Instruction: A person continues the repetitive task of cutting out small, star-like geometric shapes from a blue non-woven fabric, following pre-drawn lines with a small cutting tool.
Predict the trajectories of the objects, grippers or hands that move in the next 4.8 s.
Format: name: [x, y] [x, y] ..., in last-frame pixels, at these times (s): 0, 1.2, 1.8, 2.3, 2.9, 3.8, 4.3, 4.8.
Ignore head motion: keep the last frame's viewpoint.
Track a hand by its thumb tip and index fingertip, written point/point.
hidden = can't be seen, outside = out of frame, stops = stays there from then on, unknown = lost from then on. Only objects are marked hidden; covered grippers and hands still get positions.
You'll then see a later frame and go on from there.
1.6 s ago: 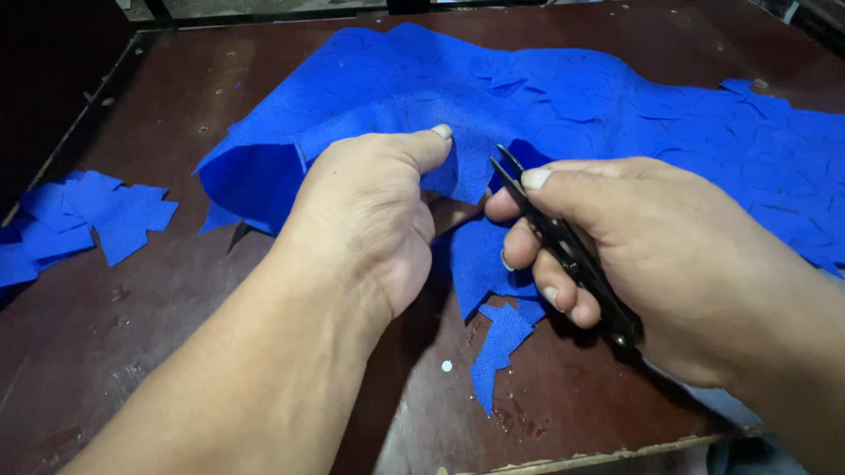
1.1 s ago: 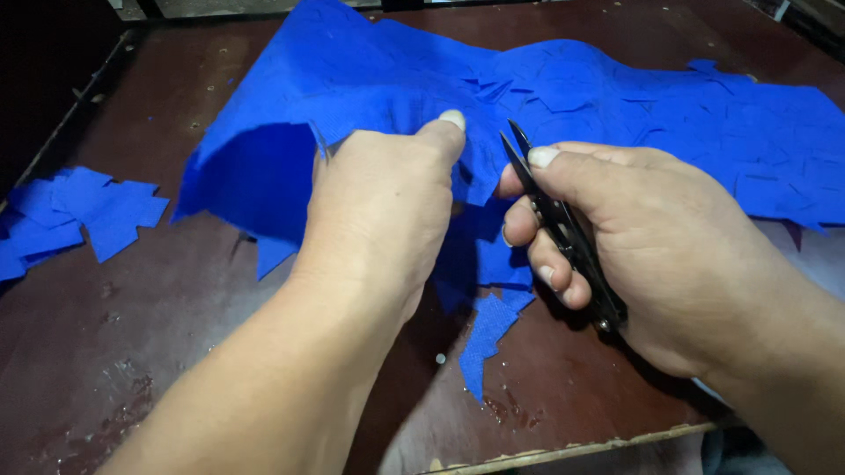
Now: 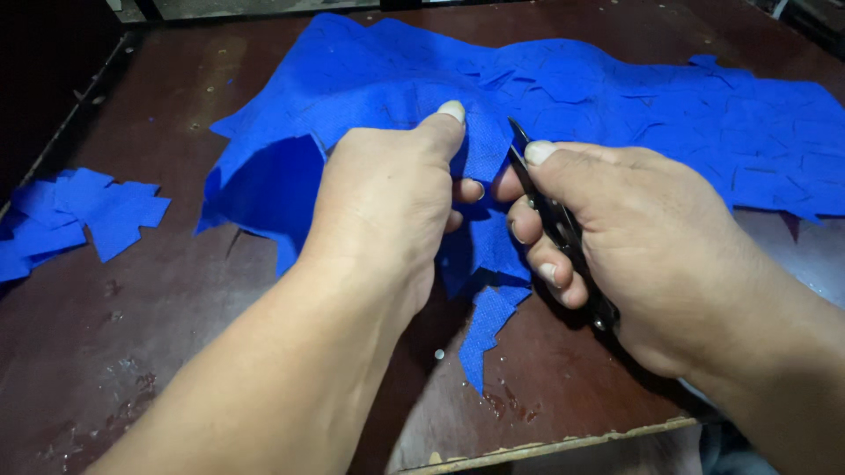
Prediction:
large blue fabric sheet: [508, 106] [522, 105] [522, 103] [521, 101] [517, 104] [520, 101] [494, 105] [508, 138]
black thread snips: [561, 228] [579, 225] [571, 224] [571, 224] [572, 219] [575, 217] [634, 86] [606, 190]
left hand: [455, 106]/[472, 161] [497, 115]/[488, 169] [499, 114]/[494, 171] [496, 110]/[500, 165] [502, 112]/[498, 170] [509, 118]/[497, 169] [477, 126]/[486, 145] [444, 113]/[438, 115]
right hand: [532, 149]/[504, 196] [551, 144]/[520, 183] [546, 148]/[520, 187] [544, 152]/[521, 185] [542, 144]/[543, 182] [546, 143]/[554, 184] outside/[588, 45] [576, 113]/[550, 155]

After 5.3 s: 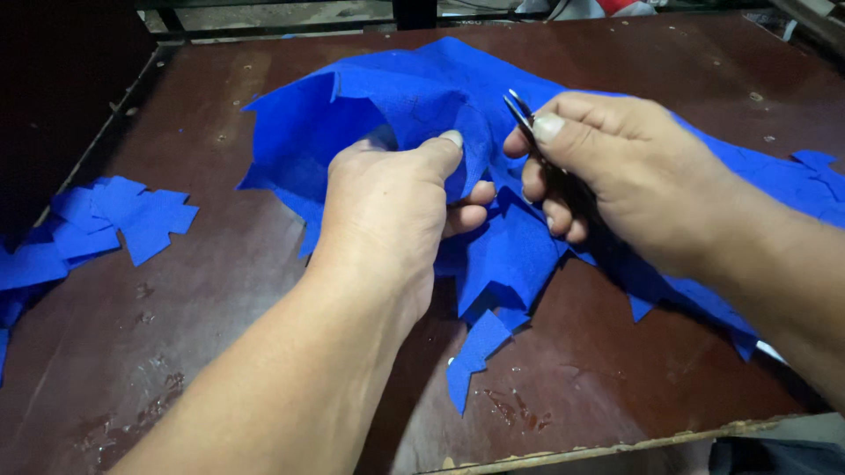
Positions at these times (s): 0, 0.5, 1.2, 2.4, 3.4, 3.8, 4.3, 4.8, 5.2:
large blue fabric sheet: [499, 145] [507, 143] [500, 139] [498, 154] [498, 143] [499, 144] [489, 147] [485, 142] [482, 143]
black thread snips: [561, 174] [565, 185] [603, 216] [576, 244] [575, 239] [559, 240] [546, 251] [538, 247] [532, 243]
left hand: [457, 136]/[453, 141] [466, 133]/[460, 142] [461, 127]/[457, 139] [436, 127]/[439, 130] [442, 149]/[438, 171] [442, 150]/[444, 177] [438, 166]/[431, 181] [437, 164]/[425, 184] [433, 174]/[429, 192]
right hand: [536, 116]/[511, 154] [539, 124]/[516, 151] [550, 151]/[518, 210] [524, 189]/[499, 251] [519, 179]/[494, 248] [505, 172]/[481, 232] [494, 187]/[470, 249] [485, 184]/[460, 242] [479, 184]/[461, 241]

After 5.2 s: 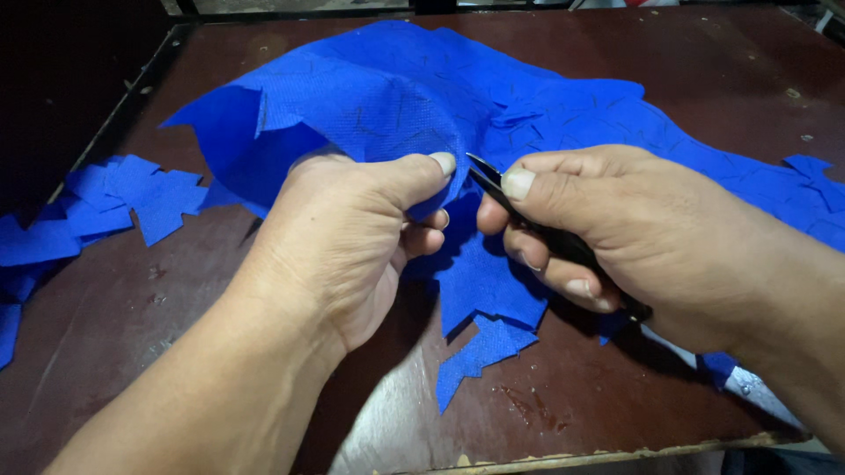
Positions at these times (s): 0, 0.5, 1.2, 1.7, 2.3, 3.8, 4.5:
large blue fabric sheet: [508, 129] [505, 129] [497, 127] [497, 122] [496, 126] [489, 124] [501, 175]
black thread snips: [557, 237] [551, 233] [556, 236] [557, 234] [549, 236] [537, 219] [558, 134]
left hand: [455, 162]/[450, 180] [453, 160]/[455, 178] [448, 179]/[430, 189] [446, 180]/[435, 189] [446, 183]/[431, 192] [465, 188]/[430, 203] [442, 161]/[429, 184]
right hand: [503, 174]/[481, 232] [494, 172]/[485, 223] [502, 175]/[481, 233] [499, 175]/[478, 230] [491, 179]/[481, 230] [470, 159]/[506, 213] [488, 93]/[485, 153]

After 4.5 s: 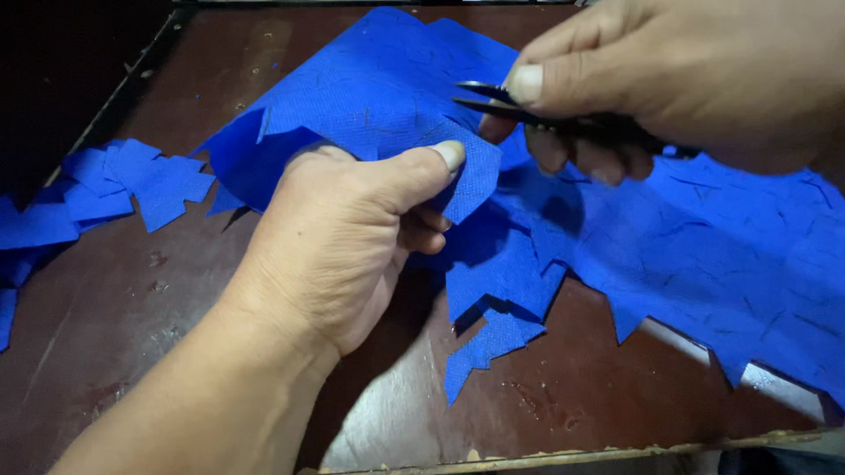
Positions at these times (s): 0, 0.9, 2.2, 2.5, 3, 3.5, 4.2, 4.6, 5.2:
large blue fabric sheet: [522, 165] [498, 164] [605, 95] [609, 92] [620, 87] [641, 79] [645, 84] [646, 89] [652, 85]
black thread snips: [577, 125] [536, 119] [673, 228] [660, 248] [660, 240] [665, 229] [668, 221] [677, 211] [682, 206]
left hand: [461, 150]/[447, 173] [462, 110]/[474, 129] [524, 81]/[546, 108] [503, 74]/[559, 119] [522, 73]/[590, 156] [553, 68]/[623, 152] [559, 77]/[630, 154] [560, 82]/[629, 153] [562, 80]/[637, 148]
right hand: [507, 82]/[501, 144] [486, 156]/[493, 137] [654, 147]/[619, 206] [645, 165]/[582, 201] [644, 152]/[610, 194] [650, 155]/[655, 204] [656, 142]/[665, 185] [665, 124]/[658, 173] [670, 116]/[676, 163]

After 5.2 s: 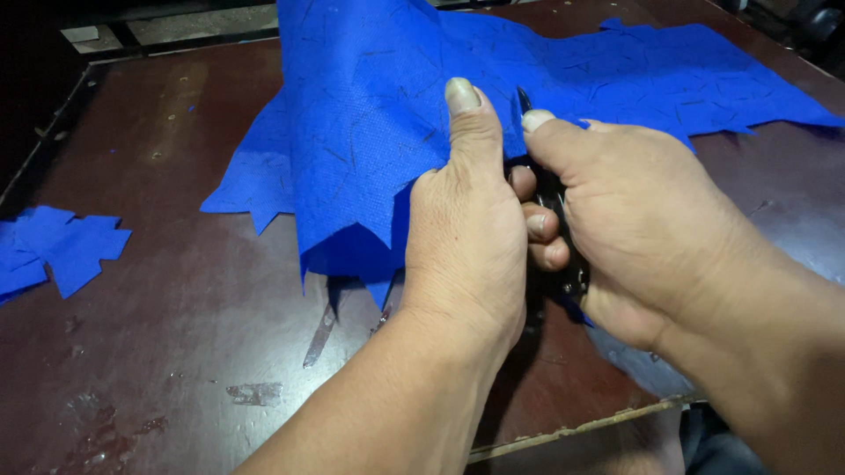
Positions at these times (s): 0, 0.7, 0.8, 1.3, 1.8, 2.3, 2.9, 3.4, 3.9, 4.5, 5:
large blue fabric sheet: [495, 92] [497, 91] [497, 92] [489, 93] [497, 84] [488, 96] [449, 134] [506, 160] [456, 202] stops
black thread snips: [551, 198] [555, 194] [557, 195] [559, 199] [567, 189] [573, 193] [590, 196] [577, 200] [605, 174] [562, 134] [565, 131]
small blue fabric cutout: hidden hidden hidden hidden hidden hidden hidden [557, 77] [453, 124] [486, 134] [491, 137]
left hand: [415, 98]/[504, 149] [420, 99]/[511, 141] [420, 100]/[511, 140] [414, 93]/[509, 128] [420, 93]/[518, 123] [413, 93]/[513, 115] [555, 179]/[593, 245] [545, 57]/[507, 110] [446, 138]/[443, 122] [366, 71]/[384, 83] [491, 125]/[475, 141]
right hand: [526, 116]/[535, 160] [525, 120]/[547, 146] [524, 121]/[540, 146] [539, 113]/[512, 178] [532, 110]/[538, 145] [537, 112]/[521, 144] [554, 124]/[529, 166] [548, 127]/[527, 171] [562, 109]/[541, 138] [508, 124]/[522, 95] [511, 127]/[536, 109]

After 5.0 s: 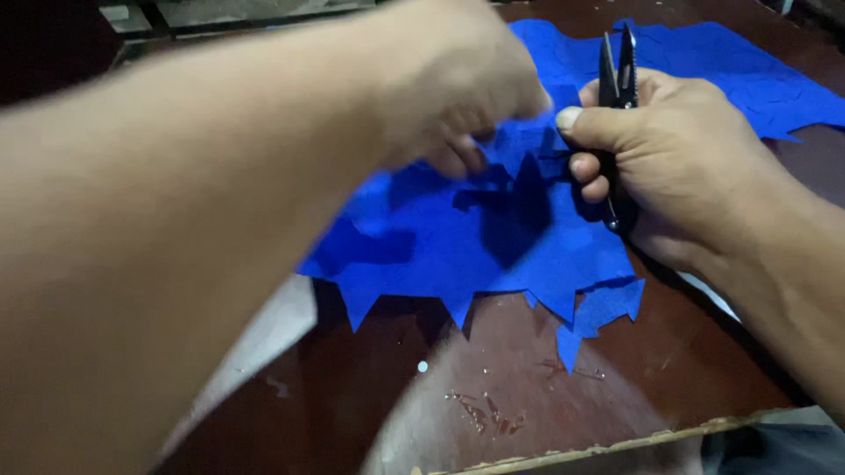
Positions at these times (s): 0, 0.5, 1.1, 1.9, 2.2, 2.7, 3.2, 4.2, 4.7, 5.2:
black thread snips: [615, 129] [636, 124] [597, 128] [578, 112] [600, 126] [604, 121] [624, 124] [622, 125] [605, 128] [580, 139]
small blue fabric cutout: [535, 132] [560, 142] [496, 95] [506, 151] [487, 109] [520, 134] [523, 103] [515, 117] [489, 119] [458, 77]
left hand: [538, 119]/[517, 136] [514, 81]/[498, 119] [489, 96]/[483, 104] [506, 124]/[487, 133] [489, 115]/[477, 106] [511, 169]/[516, 121] [472, 68]/[475, 97] [492, 136]/[500, 100] [476, 114]/[464, 82] [463, 94]/[443, 79]
right hand: [556, 123]/[585, 104] [580, 103]/[615, 84] [541, 111]/[549, 112] [520, 124]/[527, 121] [537, 112]/[550, 103] [532, 124]/[551, 103] [555, 111]/[582, 96] [553, 91]/[572, 95] [610, 48]/[550, 74] [563, 77]/[531, 84]

